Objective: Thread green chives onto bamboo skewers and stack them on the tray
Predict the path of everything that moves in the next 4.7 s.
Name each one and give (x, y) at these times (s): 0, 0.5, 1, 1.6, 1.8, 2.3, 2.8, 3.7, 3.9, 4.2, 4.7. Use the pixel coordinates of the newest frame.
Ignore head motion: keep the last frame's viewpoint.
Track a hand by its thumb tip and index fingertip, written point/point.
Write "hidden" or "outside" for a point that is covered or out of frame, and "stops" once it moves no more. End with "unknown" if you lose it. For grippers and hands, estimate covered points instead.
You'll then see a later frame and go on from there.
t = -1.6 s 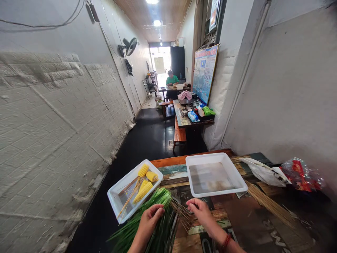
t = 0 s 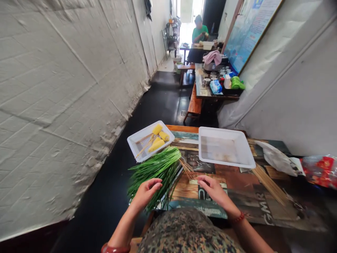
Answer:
left hand: (162, 184)/(163, 182) (151, 173)/(151, 162) (171, 165)/(167, 148) (173, 161)/(169, 148) (171, 163)/(165, 150) (169, 163)/(166, 153) (171, 162)/(166, 149) (171, 163)/(165, 148) (169, 162)/(162, 148) (171, 163)/(166, 150) (170, 163)/(164, 150)
right hand: (199, 181)/(196, 179) (184, 177)/(183, 172) (181, 170)/(180, 163) (182, 165)/(179, 162) (177, 167)/(174, 164) (178, 167)/(175, 164) (178, 170)/(174, 165) (176, 168)/(172, 163) (180, 163)/(177, 160) (183, 164)/(181, 159) (180, 163)/(177, 162)

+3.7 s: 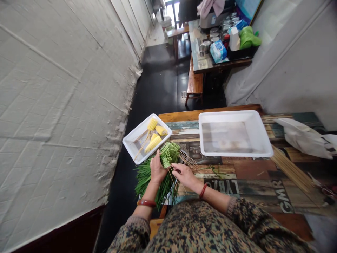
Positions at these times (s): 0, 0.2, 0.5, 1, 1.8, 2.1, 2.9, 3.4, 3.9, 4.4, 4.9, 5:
bunch of skewered green chives: (163, 164) (162, 163) (164, 163) (164, 163) (160, 162) (160, 162) (158, 169) (156, 168) (156, 168) (146, 182) (221, 121) (221, 121)
left hand: (169, 164)/(159, 150) (167, 163)/(156, 150) (170, 163)/(161, 151) (169, 163)/(159, 152) (166, 165)/(156, 152) (165, 167)/(155, 154) (166, 173)/(159, 156) (166, 168)/(161, 156) (162, 171)/(149, 156) unknown
right hand: (174, 172)/(169, 167) (178, 165)/(174, 162) (183, 162)/(180, 157) (180, 162)/(176, 162) (213, 155)/(213, 156) (220, 147)/(218, 147) (178, 174)/(179, 167) (173, 170)/(172, 168) (162, 174)/(159, 176) (175, 200)/(163, 192) (278, 129)/(275, 139) (275, 128)/(273, 138)

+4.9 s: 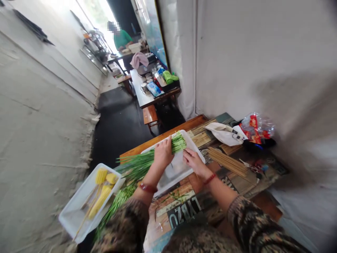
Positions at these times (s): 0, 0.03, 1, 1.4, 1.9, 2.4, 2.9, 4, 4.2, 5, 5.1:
bunch of skewered green chives: (152, 157) (156, 155) (175, 153) (180, 154) stops
bunch of skewered green chives: hidden hidden hidden hidden (111, 237) (111, 234) (112, 232) (102, 239) (108, 231) (136, 178) (139, 176)
left hand: (171, 154)/(170, 138) (175, 154)/(173, 138) (180, 160)/(172, 148) (150, 203)/(144, 193) (120, 223)/(113, 212) (118, 220)/(119, 216) (117, 220)/(120, 220) (87, 243)/(104, 220) (91, 234)/(107, 230) (122, 189)/(121, 164) (122, 180)/(118, 162)
right hand: (181, 153)/(186, 159) (183, 151)/(187, 157) (198, 147)/(197, 144) (160, 202)/(156, 204) (141, 216)/(138, 213) (137, 216)/(135, 213) (134, 216)/(134, 214) (109, 223)/(115, 229) (108, 218)/(111, 220) (134, 176)/(140, 183) (139, 168)/(144, 174)

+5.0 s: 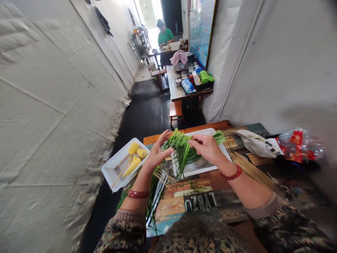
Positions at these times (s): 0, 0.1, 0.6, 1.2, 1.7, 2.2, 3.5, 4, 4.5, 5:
bunch of skewered green chives: (182, 148) (186, 145) (188, 141) (199, 142) (206, 148) stops
left hand: (176, 150)/(172, 132) (173, 144)/(168, 131) (193, 152)/(175, 128) (206, 156)/(204, 141) (185, 165)/(182, 154) (145, 186)/(139, 178) (141, 187)/(134, 179) (140, 188)/(132, 180) (140, 189)/(132, 181) (146, 190)/(129, 180)
right hand: (188, 142)/(191, 149) (193, 137)/(195, 144) (197, 133)/(198, 140) (221, 139)/(220, 141) (225, 143)/(227, 142) (164, 180)/(161, 178) (153, 180)/(152, 180) (158, 178)/(157, 178) (151, 183)/(151, 184) (145, 188)/(146, 189)

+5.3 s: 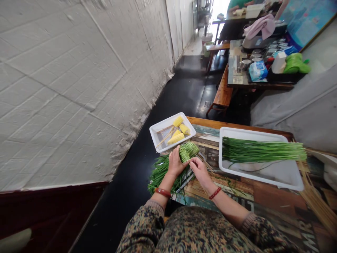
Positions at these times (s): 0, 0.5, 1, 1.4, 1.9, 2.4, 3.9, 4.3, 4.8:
bunch of skewered green chives: (178, 160) (179, 160) (177, 166) (176, 167) (174, 168) (175, 165) (193, 158) (266, 142) (263, 145)
left hand: (188, 161)/(180, 146) (188, 168)/(182, 147) (183, 152)/(184, 151) (182, 152)/(180, 156) (181, 151)/(178, 154) (183, 155)/(184, 152) (213, 141)/(212, 131) (275, 141)/(267, 127) (254, 167)/(249, 160)
right hand: (190, 162)/(189, 164) (191, 163)/(190, 164) (192, 163)/(191, 164) (193, 162)/(191, 163) (190, 159)/(188, 159) (191, 163)/(191, 163) (221, 157)/(218, 160) (308, 151)/(295, 154) (313, 151)/(302, 155)

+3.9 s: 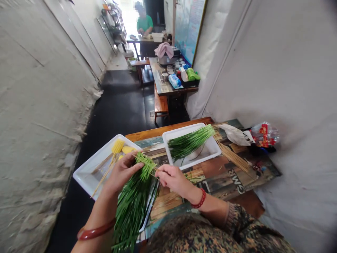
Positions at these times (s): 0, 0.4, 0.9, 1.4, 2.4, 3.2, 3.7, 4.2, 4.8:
bunch of skewered green chives: (136, 190) (190, 138) (191, 140) (191, 141) (197, 139) stops
bunch of skewered green chives: hidden hidden hidden hidden (133, 194) (121, 206) (122, 200) (139, 187) (194, 148)
left hand: (145, 164)/(144, 152) (188, 139)/(183, 130) (191, 161)/(189, 157) (200, 145)/(191, 125) (160, 177)/(157, 169) (136, 195)/(134, 188) (118, 209)/(122, 210) (150, 175)/(150, 157) (193, 141)/(189, 149)
right hand: (158, 174)/(156, 179) (211, 134)/(208, 138) (215, 132)/(213, 136) (217, 139)/(214, 144) (212, 143)/(209, 140) (145, 187)/(146, 189) (151, 187)/(152, 187) (176, 172)/(173, 176) (211, 147)/(207, 150)

